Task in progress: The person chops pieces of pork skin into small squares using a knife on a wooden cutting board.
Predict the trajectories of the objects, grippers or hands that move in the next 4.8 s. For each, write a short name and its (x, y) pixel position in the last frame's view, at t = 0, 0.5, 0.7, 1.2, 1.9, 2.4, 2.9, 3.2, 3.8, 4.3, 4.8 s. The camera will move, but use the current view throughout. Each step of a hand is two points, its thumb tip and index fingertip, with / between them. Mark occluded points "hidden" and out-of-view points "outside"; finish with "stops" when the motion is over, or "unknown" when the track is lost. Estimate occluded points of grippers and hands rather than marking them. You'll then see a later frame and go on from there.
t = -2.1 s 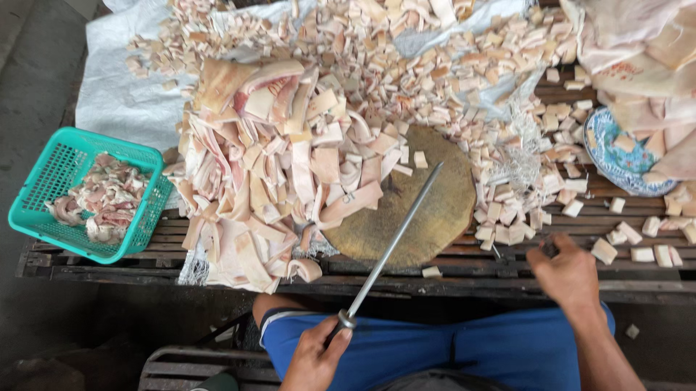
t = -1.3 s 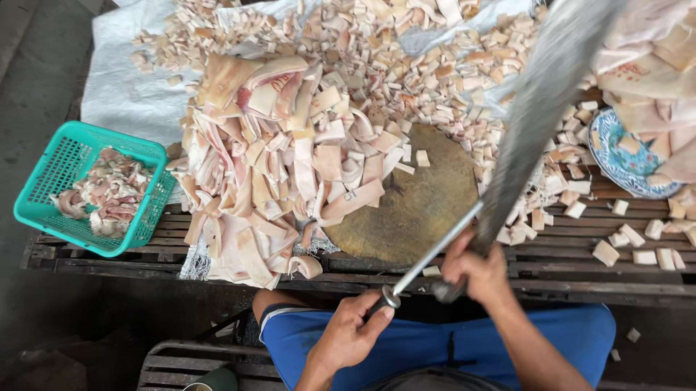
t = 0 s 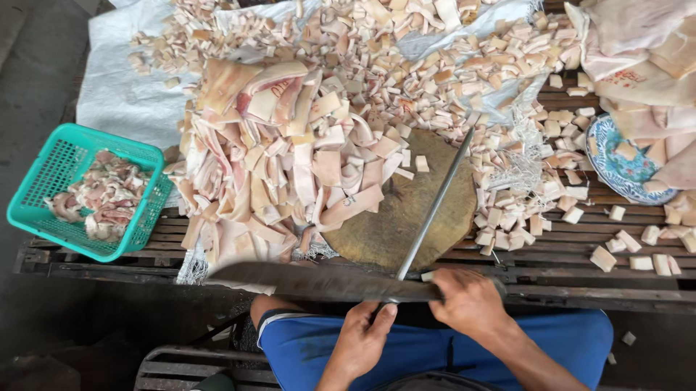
long dark machete knife: (343, 285) (355, 284) (442, 210) (433, 226) (424, 215) (377, 241) (320, 256) (296, 239) (287, 197) (416, 165) (474, 185)
honing steel rod: (421, 234) (423, 252) (382, 265) (397, 241) (396, 220) (383, 224) (348, 225) (249, 225) (173, 251) (169, 208) (229, 186)
large tan slab of pork skin: (225, 86) (225, 86) (225, 86) (225, 86) (225, 86) (225, 86) (225, 86) (225, 86) (225, 86) (225, 86) (255, 60)
left hand: (394, 306)/(388, 323) (390, 322)/(391, 328) (353, 334)/(358, 334) (373, 293)/(369, 289) (364, 294)/(360, 297) (365, 293)/(365, 297) (348, 300)/(354, 301) (277, 289)/(279, 286) (211, 288)/(209, 296) (220, 237)/(170, 229) (340, 107)/(304, 37)
right hand: (439, 299)/(444, 281) (445, 296)/(453, 281) (490, 255)/(497, 250) (445, 313)/(446, 308) (450, 314)/(450, 304) (431, 324)/(436, 319) (402, 274)/(408, 261) (362, 258)/(367, 245) (343, 259)/(348, 252) (424, 263)/(425, 257) (475, 278)/(477, 276)

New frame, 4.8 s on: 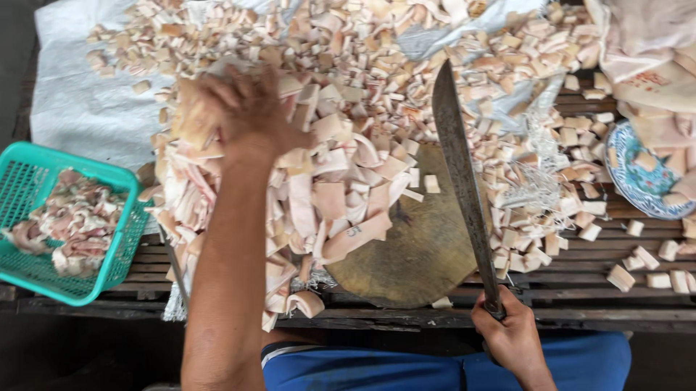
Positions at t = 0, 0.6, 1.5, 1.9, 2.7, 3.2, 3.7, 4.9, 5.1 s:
long dark machete knife: (470, 206) (465, 217) (467, 234) (472, 250) (506, 254) (478, 295) (489, 308) (496, 262) (505, 258)
short pink pork skin strip: hidden hidden (388, 187) (376, 193) (420, 205) (389, 271) (395, 286) (449, 254) (448, 255)
long pale pork skin strip with pink underside: hidden hidden hidden (425, 244) (445, 256) (456, 263) stops
pork skin strip with red stamp: hidden hidden hidden (432, 237) (457, 298) stops
wide pink and white pork skin piece: hidden hidden hidden (404, 181) (458, 234) (522, 184) stops
left hand: (317, 136)/(269, 58) (266, 116)/(235, 90) (374, 183)/(354, 164) (377, 198)/(376, 195) (420, 204)/(426, 196) (393, 270)/(385, 257) (397, 281)/(390, 268) (441, 255)/(435, 244) (448, 267)/(433, 249)
right hand: (478, 310)/(480, 308) (475, 309)/(478, 308) (484, 300)/(478, 299) (484, 303)/(482, 282) (517, 318)/(530, 282) (519, 359)/(513, 314) (560, 373)/(528, 327) (517, 324)/(523, 287) (526, 321)/(534, 282)

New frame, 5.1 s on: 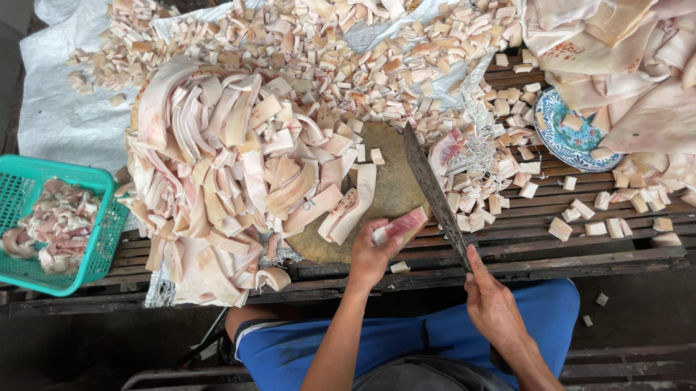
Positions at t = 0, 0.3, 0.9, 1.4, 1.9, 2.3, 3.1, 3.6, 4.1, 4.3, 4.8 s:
long dark machete knife: (447, 223) (502, 206) (490, 208) (459, 222) (440, 232) (491, 227) (442, 242) (455, 251) (468, 233) (486, 218) (458, 220)
short pink pork skin strip: (399, 226) (399, 227) (403, 227) (406, 223) (407, 219) (410, 223) (413, 218) (438, 195) hidden hidden hidden
long pale pork skin strip with pink underside: (361, 201) (361, 201) (361, 201) (361, 201) (361, 201) (361, 201) (361, 201) (365, 196) (412, 218) (412, 222) (401, 225)
left hand: (399, 236)/(386, 221) (390, 249)/(382, 226) (397, 240)/(388, 222) (404, 234)/(396, 217) (407, 231)/(400, 214) (405, 240)/(395, 218) (408, 237)/(395, 218) (364, 225)/(353, 213) (382, 245)/(400, 226) (378, 248)/(392, 229) (381, 253)/(387, 238)
right hand: (468, 277)/(473, 241) (505, 285)/(528, 255) (506, 286)/(519, 251) (483, 284)/(489, 250) (472, 294)/(469, 256) (493, 301)/(499, 276) (473, 310)/(470, 272) (490, 315)/(489, 279) (483, 291)/(495, 256) (506, 288)/(522, 254) (484, 286)/(485, 252)

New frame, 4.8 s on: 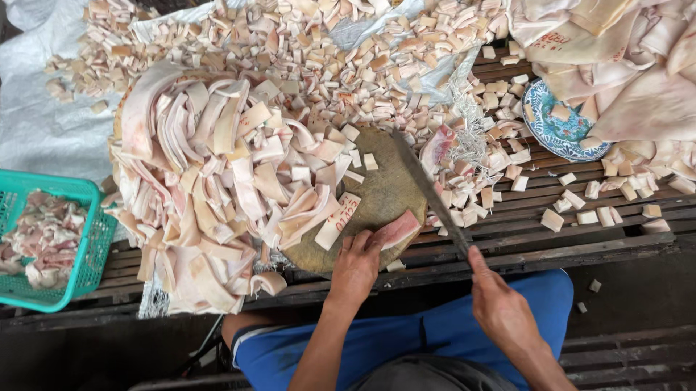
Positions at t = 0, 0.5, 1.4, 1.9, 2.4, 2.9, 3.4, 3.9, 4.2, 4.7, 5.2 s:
long dark machete knife: (450, 225) (433, 243) (495, 224) (467, 224) (483, 227) (464, 232) (456, 227) (447, 236) (493, 236) (517, 232) (471, 242)
long pale pork skin strip with pink underside: (394, 231) (395, 237) (426, 206) (424, 211) (399, 230) (398, 238) (402, 227) (403, 227) (403, 229) (399, 233) (396, 237)
left hand: (376, 258)/(381, 243) (378, 253)/(384, 236) (414, 254)/(384, 214) (412, 231)/(404, 216) (390, 246)/(379, 234) (391, 245)/(380, 233) (393, 234)/(390, 229) (395, 234)/(391, 228) (396, 234)/(390, 227) (396, 237)/(386, 229) (392, 242)/(383, 232)
right hand: (477, 290)/(477, 255) (469, 298)/(462, 259) (507, 302)/(529, 266) (485, 292)/(494, 259) (506, 305)/(521, 275) (491, 301)/(500, 268) (487, 300)/(489, 268) (482, 306)/(480, 273) (491, 305)/(494, 285) (501, 311)/(520, 285) (493, 322)/(508, 298)

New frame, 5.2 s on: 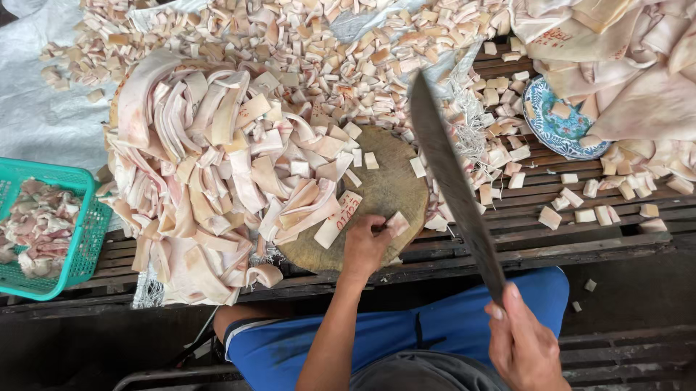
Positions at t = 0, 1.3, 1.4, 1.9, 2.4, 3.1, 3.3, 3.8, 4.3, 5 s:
long dark machete knife: (472, 230) (472, 217) (510, 215) (481, 221) (454, 224) (479, 215) (464, 220) (445, 241) (432, 243) (441, 239)
pork skin strip with red stamp: (338, 218) (405, 222) (404, 222) (401, 224) (418, 203) (425, 191) (407, 218) (406, 224) (404, 222) (397, 223)
left hand: (391, 229)/(382, 220) (387, 243)/(393, 225) (388, 244)/(392, 225) (392, 242)/(389, 225) (393, 242)/(382, 224) (414, 205)/(410, 197) (392, 235)/(395, 221) (392, 247)/(387, 233) stops
right hand: (492, 310)/(508, 288) (499, 295)/(510, 259) (518, 301)/(534, 274) (503, 296)/(515, 265) (486, 296)/(492, 261) (493, 279)/(503, 246) (486, 285)/(493, 249) (476, 297)/(470, 258) (473, 303)/(464, 265) (475, 306)/(472, 271)

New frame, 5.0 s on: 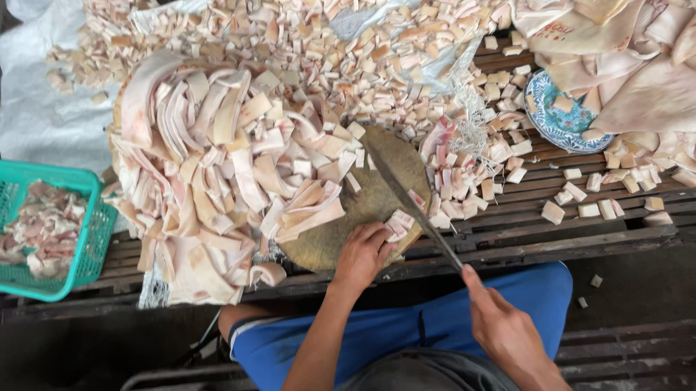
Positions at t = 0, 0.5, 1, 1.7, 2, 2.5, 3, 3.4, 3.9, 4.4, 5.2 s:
long dark machete knife: (440, 241) (434, 248) (452, 239) (458, 233) (453, 231) (434, 242) (440, 239) (448, 237) (445, 240) (442, 245) (475, 226)
pork skin strip with red stamp: (397, 226) (388, 230) (424, 187) hidden hidden hidden hidden hidden hidden hidden hidden
flat white pork skin strip: hidden hidden (314, 202) (359, 205) (397, 220) (389, 229) (403, 220) (403, 222) (401, 223) (398, 223) hidden
narrow curved pale pork skin strip: hidden hidden (320, 198) (338, 196) (350, 209) (347, 211) (347, 211) (347, 211) (347, 211) (347, 211) (379, 220)
left hand: (393, 249)/(388, 237) (389, 255)/(382, 237) (317, 219)/(296, 193) (355, 224)/(351, 210) (396, 241)/(388, 211) (375, 249)/(365, 220) (387, 242)/(381, 221) (394, 239)/(388, 216) (396, 239)/(388, 217) (394, 241)/(380, 216) (378, 230)/(377, 224)
right hand: (475, 307)/(472, 273) (467, 313)/(459, 275) (489, 301)/(481, 264) (475, 296)/(485, 265) (478, 298)/(484, 261) (470, 299)/(462, 261) (475, 294)/(465, 255) (473, 291)/(474, 261) (469, 293)/(471, 264) (467, 306)/(469, 276) (493, 283)/(497, 248)

